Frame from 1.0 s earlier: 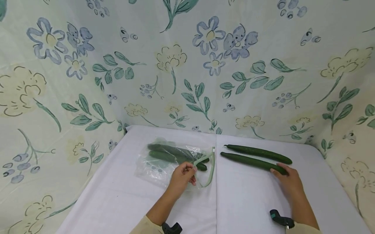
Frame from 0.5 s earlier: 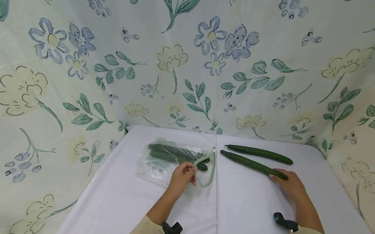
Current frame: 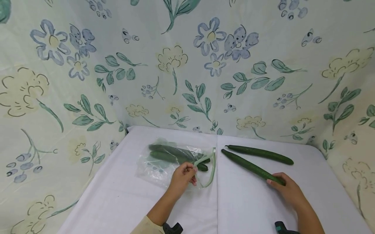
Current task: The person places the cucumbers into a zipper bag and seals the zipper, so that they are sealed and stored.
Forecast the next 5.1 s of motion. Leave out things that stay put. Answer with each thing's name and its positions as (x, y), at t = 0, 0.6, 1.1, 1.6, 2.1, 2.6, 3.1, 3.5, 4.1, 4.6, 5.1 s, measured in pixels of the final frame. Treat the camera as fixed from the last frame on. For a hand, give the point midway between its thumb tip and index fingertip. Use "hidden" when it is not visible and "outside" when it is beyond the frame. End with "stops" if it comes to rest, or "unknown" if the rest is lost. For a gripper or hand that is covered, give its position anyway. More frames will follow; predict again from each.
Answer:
green cucumber: (254, 167) (254, 168) (253, 173) (249, 180) (238, 179) (227, 177) (217, 176) (215, 175) (213, 174) (206, 173) (203, 173)
right hand: (273, 177) (273, 176) (274, 182) (270, 186) (260, 185) (251, 182) (241, 180) (240, 179) (242, 178) (233, 178) (233, 178)

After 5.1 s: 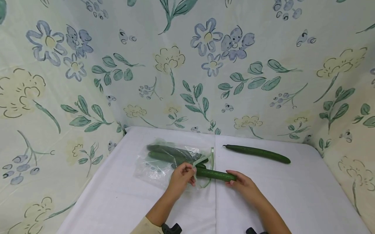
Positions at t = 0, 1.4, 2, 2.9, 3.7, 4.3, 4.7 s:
green cucumber: (201, 172) (189, 169) (185, 167) (180, 166) (175, 166) stops
right hand: (231, 177) (218, 177) (219, 178) (213, 175) (205, 174) (208, 172) (213, 166)

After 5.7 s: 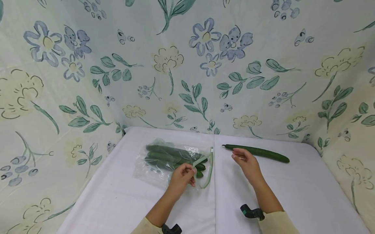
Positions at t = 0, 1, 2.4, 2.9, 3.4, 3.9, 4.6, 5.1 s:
green cucumber: (257, 151) (257, 151) (254, 157) (256, 160) (256, 161) (256, 163) (258, 164) (255, 167)
right hand: (236, 152) (269, 148) (278, 160) (279, 164) (279, 167) (278, 170) (279, 173) (277, 177)

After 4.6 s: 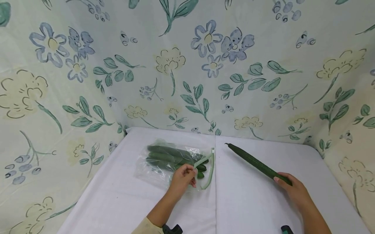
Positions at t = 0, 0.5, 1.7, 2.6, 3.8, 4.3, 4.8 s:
green cucumber: (259, 165) (256, 168) (240, 185) (222, 186) (214, 184) (208, 183) (200, 182)
right hand: (281, 174) (278, 179) (263, 191) (244, 189) (239, 187) (234, 187) (227, 189)

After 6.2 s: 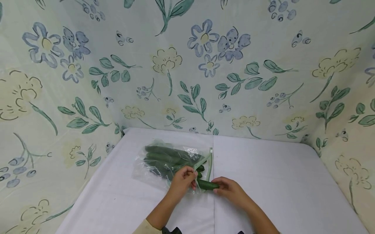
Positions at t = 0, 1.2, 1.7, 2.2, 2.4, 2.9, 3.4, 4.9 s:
clear zipper bag with green print: (172, 165) (172, 165) (172, 165) (172, 165) (172, 165) (172, 165) (172, 162) (191, 158)
green cucumber: (184, 178) (177, 178) (171, 177) (168, 180) (168, 179) (168, 179) hidden hidden
left hand: (200, 174) (200, 175) (201, 175) (201, 175) (201, 175) (200, 173) (200, 167) (182, 123)
right hand: (216, 187) (210, 186) (202, 186) (202, 189) (203, 188) (210, 184) (218, 177) (229, 149)

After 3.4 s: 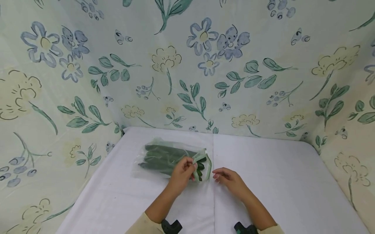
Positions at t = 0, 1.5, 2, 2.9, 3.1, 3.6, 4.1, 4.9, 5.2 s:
clear zipper bag with green print: (172, 161) (191, 157) (206, 145) (221, 146) (221, 146) (218, 146) (217, 149) (207, 155) (206, 155)
left hand: (200, 165) (181, 122) (180, 107) (200, 115) (203, 115) (206, 114) (204, 111) (225, 122) (224, 122)
right hand: (218, 175) (229, 147) (244, 126) (267, 111) (265, 112) (258, 115) (246, 116) (229, 120) (228, 119)

